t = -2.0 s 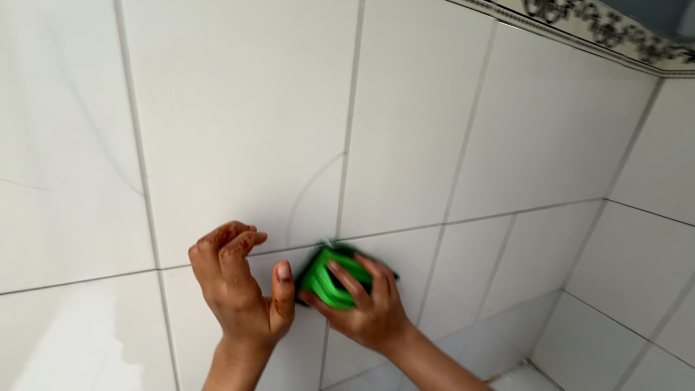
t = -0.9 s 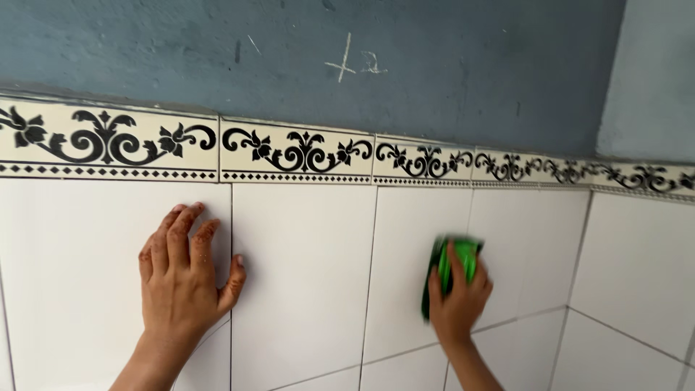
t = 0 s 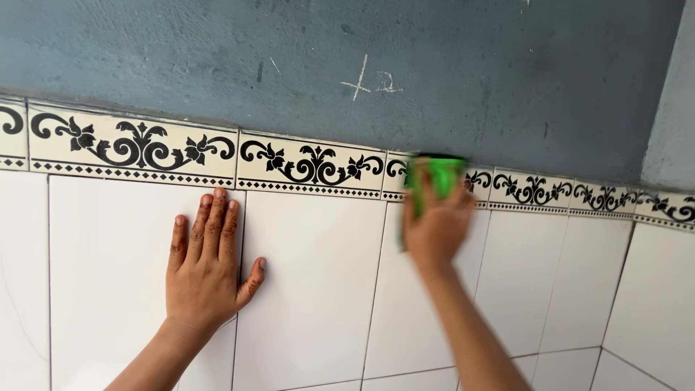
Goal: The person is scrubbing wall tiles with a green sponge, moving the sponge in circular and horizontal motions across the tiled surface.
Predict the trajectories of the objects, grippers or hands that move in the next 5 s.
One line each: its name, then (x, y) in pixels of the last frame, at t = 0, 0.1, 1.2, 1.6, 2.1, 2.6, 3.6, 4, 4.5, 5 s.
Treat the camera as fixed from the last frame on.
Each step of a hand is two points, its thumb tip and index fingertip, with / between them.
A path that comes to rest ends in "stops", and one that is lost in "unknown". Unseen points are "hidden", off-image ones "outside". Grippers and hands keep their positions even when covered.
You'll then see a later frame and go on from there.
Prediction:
green scrubbing sponge with handle: (433, 193) (388, 214) (498, 215) (261, 190) (485, 238) (389, 267) (505, 359) (391, 373) outside (365, 376)
left hand: (259, 256)/(228, 203) (260, 258)/(229, 201) (260, 262)/(227, 204) (261, 270)/(215, 206) (276, 265)/(262, 214) (284, 262)/(275, 220) (291, 268)/(276, 224) (298, 273)/(285, 231) (315, 276)/(300, 236) (317, 333)/(311, 302)
right hand: (413, 197)/(428, 169) (381, 229)/(385, 200) (474, 200)/(499, 179) (250, 204)/(233, 172) (464, 221)/(487, 201) (374, 276)/(379, 251) (492, 348)/(510, 333) outside/(388, 377) (494, 383)/(514, 372) (344, 385)/(360, 358)

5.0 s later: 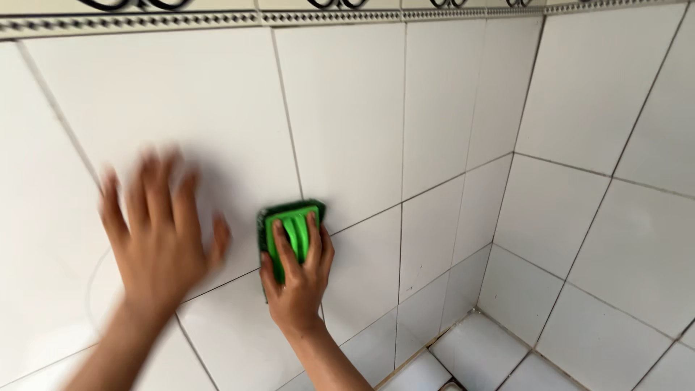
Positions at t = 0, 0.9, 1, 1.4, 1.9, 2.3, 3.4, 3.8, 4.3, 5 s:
green scrubbing sponge with handle: (292, 241) (350, 251) (349, 242) (334, 242) (327, 259) (327, 253) (339, 218) (360, 132) (481, 53) (500, 37)
left hand: (209, 213)/(184, 176) (264, 299)/(242, 265) (266, 300)/(241, 262) (253, 306)/(237, 257) (265, 283)/(232, 258) (265, 288)/(230, 252) (266, 172)/(244, 135) (270, 176)/(248, 137) (277, 174)/(252, 134) (298, 178)/(263, 124)
right hand: (271, 256)/(281, 225) (338, 248)/(357, 229) (336, 241)/(354, 222) (325, 236)/(346, 221) (307, 256)/(329, 238) (308, 258)/(333, 228) (337, 245)/(315, 219) (349, 161)/(341, 131) (455, 54)/(484, 23) (464, 43)/(489, 7)

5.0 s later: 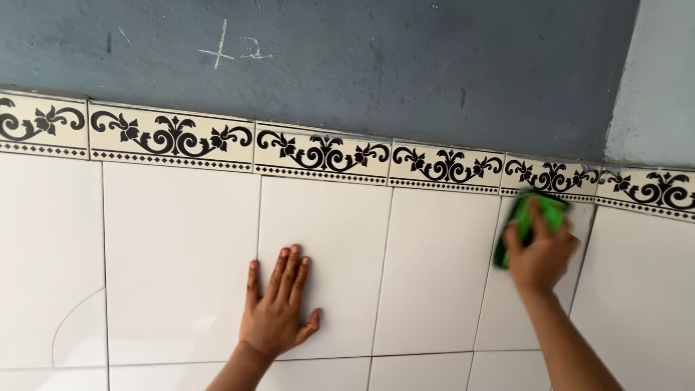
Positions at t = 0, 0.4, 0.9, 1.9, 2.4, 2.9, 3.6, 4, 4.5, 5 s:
green scrubbing sponge with handle: (532, 227) (320, 184) (456, 232) (540, 217) (531, 266) (534, 312) (488, 254) (503, 241) (512, 241) (517, 239)
left hand: (316, 307)/(301, 256) (310, 303)/(299, 258) (315, 310)/(313, 263) (355, 281)/(342, 232) (368, 288)/(356, 233) (368, 291)/(356, 236) (368, 287)/(356, 234) (364, 287)/(353, 234) (359, 292)/(351, 239) (355, 294)/(350, 241)
right hand: (498, 226)/(520, 202) (315, 208)/(314, 173) (434, 228)/(455, 197) (518, 217)/(542, 189) (513, 263)/(532, 238) (515, 307)/(532, 281) (480, 257)/(490, 230) (485, 248)/(495, 219) (483, 251)/(491, 214) (489, 245)/(496, 210)

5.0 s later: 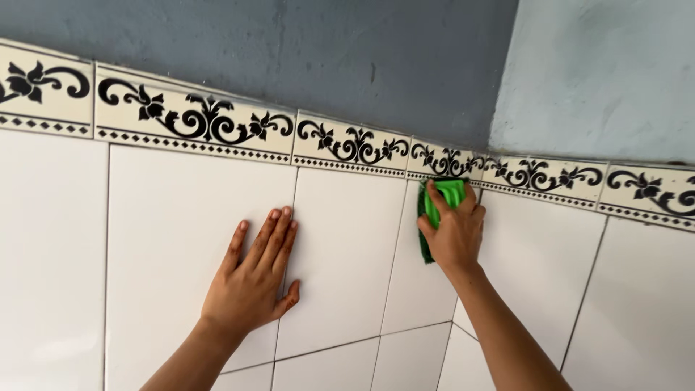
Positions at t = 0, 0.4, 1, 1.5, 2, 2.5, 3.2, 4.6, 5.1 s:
green scrubbing sponge with handle: (444, 215) (417, 216) (400, 299) (382, 289) (378, 267) (372, 269) (362, 235) (342, 289) (324, 303)
left hand: (297, 275)/(291, 219) (297, 274)/(292, 219) (291, 276)/(288, 221) (291, 283)/(289, 229) (290, 287)/(285, 233) (221, 328)/(210, 285) (224, 337)/(199, 288) stops
right hand: (420, 221)/(427, 188) (402, 214)/(417, 182) (379, 299)/(383, 263) (361, 286)/(365, 248) (356, 273)/(368, 235) (352, 273)/(359, 241) (339, 252)/(337, 225) (322, 299)/(323, 267) (312, 310)/(317, 283)

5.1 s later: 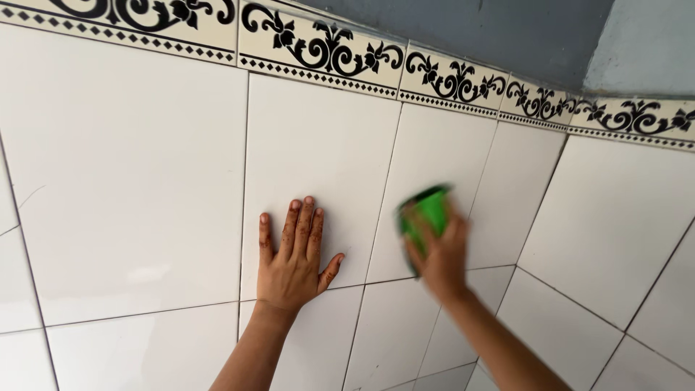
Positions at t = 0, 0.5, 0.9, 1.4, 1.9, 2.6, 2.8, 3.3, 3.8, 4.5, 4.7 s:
green scrubbing sponge with handle: (427, 226) (388, 160) (399, 262) (328, 250) (443, 260) (398, 360) (445, 330) (426, 325) (457, 313) (445, 359) (469, 306)
left hand: (341, 250)/(317, 205) (349, 282)/(316, 228) (317, 323)/(290, 285) (334, 384)/(298, 346) (360, 331)/(337, 300) (369, 230)/(368, 201) (369, 231)/(368, 204) (367, 234)/(367, 206) (367, 234)/(365, 204) (371, 236)/(366, 204) (371, 238)/(365, 206)
right hand: (413, 232)/(422, 206) (377, 178)/(390, 146) (390, 274)/(379, 252) (314, 271)/(296, 251) (428, 276)/(434, 251) (378, 366)/(394, 346) (443, 319)/(465, 322) (407, 332)/(416, 316) (441, 304)/(465, 294) (436, 350)/(456, 344) (462, 295)/(485, 288)

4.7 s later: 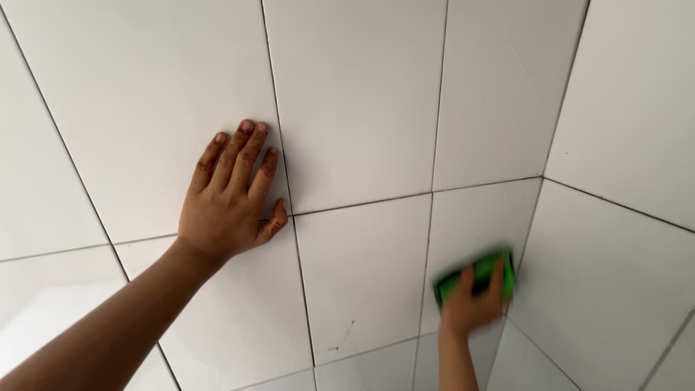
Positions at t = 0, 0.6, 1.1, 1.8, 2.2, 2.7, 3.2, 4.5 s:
green scrubbing sponge with handle: (476, 281) (466, 280) (471, 281) (464, 267) (483, 153) outside (392, 233) outside
left hand: (279, 194)/(269, 150) (278, 196)/(273, 154) (276, 200)/(272, 159) (271, 202)/(265, 159) (278, 202)/(271, 162) (283, 196)/(277, 151) (292, 205)/(288, 168) (308, 266)/(299, 221)
right hand: (466, 267)/(500, 257) (450, 279)/(473, 254) (453, 282)/(474, 254) (439, 261)/(461, 231) (454, 164)/(471, 130) (449, 349)/(475, 339) (385, 250)/(407, 225) (440, 375)/(460, 376)

